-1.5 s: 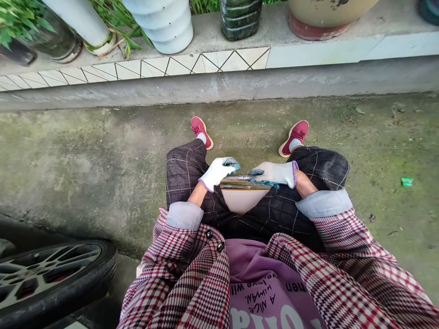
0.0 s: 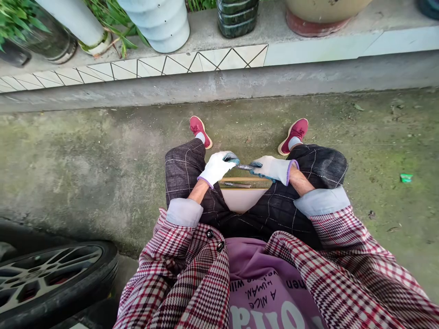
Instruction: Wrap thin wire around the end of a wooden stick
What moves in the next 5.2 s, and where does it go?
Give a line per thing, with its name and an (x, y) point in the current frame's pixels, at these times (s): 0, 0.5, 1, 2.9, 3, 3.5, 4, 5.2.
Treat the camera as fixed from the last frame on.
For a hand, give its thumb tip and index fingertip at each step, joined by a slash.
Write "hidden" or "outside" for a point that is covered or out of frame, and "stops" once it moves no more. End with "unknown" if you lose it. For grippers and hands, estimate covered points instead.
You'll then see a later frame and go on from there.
wooden stick with wire-wrapped end: (250, 167) (254, 155) (245, 175) hidden (257, 135) (259, 77) (262, 83) (252, 87)
thin silver wire: (243, 166) (246, 152) (238, 174) (241, 154) (248, 133) (252, 75) (253, 81) (247, 85)
short grey stick: hidden hidden hidden hidden hidden (235, 126) (231, 125) (225, 132)
left hand: (237, 163)/(237, 163) (237, 163)/(236, 162) (233, 162)/(235, 160) (235, 149)/(235, 147) (237, 139)/(237, 137) (243, 108)/(243, 107) (243, 107)/(243, 109) (241, 111)/(243, 111)
right hand: (253, 172)/(254, 174) (253, 161)/(252, 162) (249, 179)/(247, 180) unknown

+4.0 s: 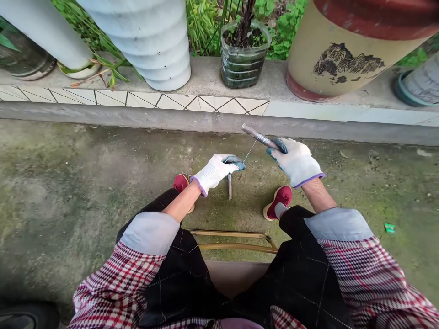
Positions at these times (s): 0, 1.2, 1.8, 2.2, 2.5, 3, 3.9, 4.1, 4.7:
wooden stick with wire-wrapped end: (264, 141) (257, 151) (252, 175) (256, 152) (249, 181) (248, 174) (253, 167) (246, 184) (255, 152)
thin silver wire: (257, 140) (250, 146) (244, 174) (250, 145) (244, 179) (241, 172) (246, 162) (239, 181) (248, 149)
short grey stick: (230, 185) (222, 190) (219, 188) (217, 188) (216, 188) (214, 189) (211, 191) (206, 192) (205, 195)
left hand: (245, 168)/(244, 167) (242, 170)/(244, 169) (235, 170)/(235, 173) (238, 169)/(241, 168) (237, 169)/(237, 168) (234, 169)/(236, 170) (238, 168)/(237, 168) (236, 170)/(236, 169) (239, 165)/(243, 163)
right hand: (268, 152)/(269, 150) (254, 158)/(255, 162) (254, 181)/(259, 183) (253, 158)/(252, 161) (252, 190)/(250, 189) (252, 180)/(256, 182) (249, 175)/(248, 175) (252, 192)/(251, 191) (252, 162)/(255, 164)

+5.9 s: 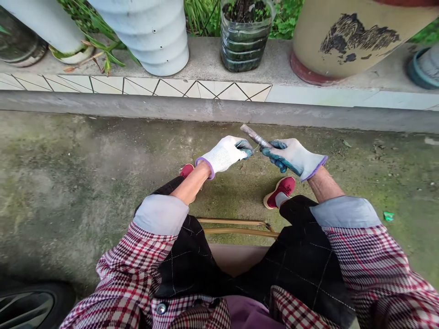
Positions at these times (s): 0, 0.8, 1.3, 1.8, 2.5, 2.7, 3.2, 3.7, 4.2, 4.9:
wooden stick with wire-wrapped end: (263, 143) (256, 169) (267, 142) (256, 172) (260, 149) (264, 145) (267, 151) (258, 162) (258, 151) (260, 133)
thin silver wire: (257, 140) (249, 168) (260, 137) (249, 170) (253, 145) (257, 139) (260, 144) (251, 160) (250, 145) (253, 125)
left hand: (247, 155)/(251, 155) (241, 162)/(243, 164) (248, 153)/(251, 153) (242, 161)/(242, 162) (244, 155)/(244, 156) (245, 153)/(245, 154) (241, 153)/(244, 152) (240, 159)/(241, 160) (252, 150)/(251, 145) (247, 132)/(248, 132)
right hand: (260, 153)/(264, 154) (260, 174)/(263, 175) (261, 149)/(263, 151) (261, 180)/(258, 179) (258, 158)/(261, 159) (260, 153)/(260, 154) (265, 160)/(259, 160) (258, 169)/(261, 170) (253, 156)/(256, 161) (257, 142)/(260, 150)

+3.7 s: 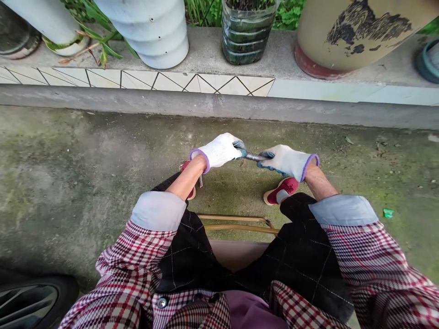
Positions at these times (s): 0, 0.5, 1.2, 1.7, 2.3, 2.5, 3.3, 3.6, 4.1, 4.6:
wooden stick with wire-wrapped end: (259, 158) (259, 148) (261, 129) (264, 148) (260, 145) (275, 123) (266, 139) (263, 144) (262, 164) (260, 159)
thin silver wire: (252, 156) (251, 141) (255, 121) (257, 140) (253, 141) (269, 116) (250, 167) (254, 138) (253, 161) (255, 158)
short grey stick: (200, 178) (204, 178) (213, 178) (208, 178) (214, 178) (212, 180) (211, 183) stops
left hand: (241, 155)/(242, 157) (254, 146)/(253, 141) (248, 127)/(250, 127) (244, 137)/(244, 138) (246, 149)/(249, 152) (250, 147)/(255, 147) (244, 162)/(244, 166) (250, 160)/(253, 163) stops
right hand: (259, 166)/(262, 167) (255, 152)/(257, 158) (258, 138)/(262, 146) (268, 153)/(257, 160) (260, 154)/(265, 159) (272, 133)/(267, 141) unknown

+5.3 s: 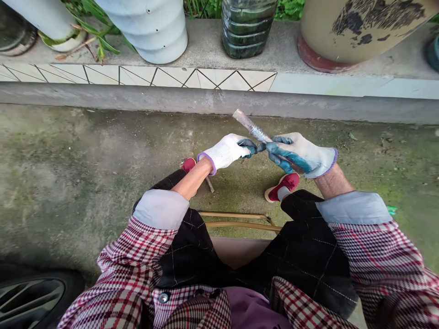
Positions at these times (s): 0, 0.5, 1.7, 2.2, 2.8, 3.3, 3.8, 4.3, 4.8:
wooden stick with wire-wrapped end: (266, 141) (251, 174) (264, 155) (265, 158) (260, 167) (261, 142) stops
thin silver wire: (258, 134) (244, 174) (255, 152) (257, 155) (254, 167) (254, 139) stops
left hand: (251, 151)/(251, 154) (247, 164)/(248, 168) (249, 156)/(249, 156) (252, 156)/(245, 155) (253, 163)/(247, 165) (255, 151)/(258, 151) (254, 150)/(250, 144) (252, 150)/(249, 141) (254, 147)/(249, 140)
right hand: (263, 147)/(268, 155) (258, 179)/(265, 181) (265, 163)/(263, 165) (269, 168)/(263, 169) (263, 172)/(267, 173) (265, 152)/(272, 154) stops

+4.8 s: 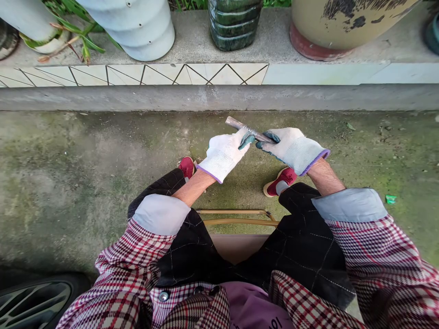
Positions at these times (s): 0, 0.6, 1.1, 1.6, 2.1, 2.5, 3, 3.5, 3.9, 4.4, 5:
left hand: (248, 143)/(244, 136) (245, 143)/(245, 140) (246, 138)/(255, 143) (247, 141)/(251, 141) (240, 144)/(242, 134) unknown

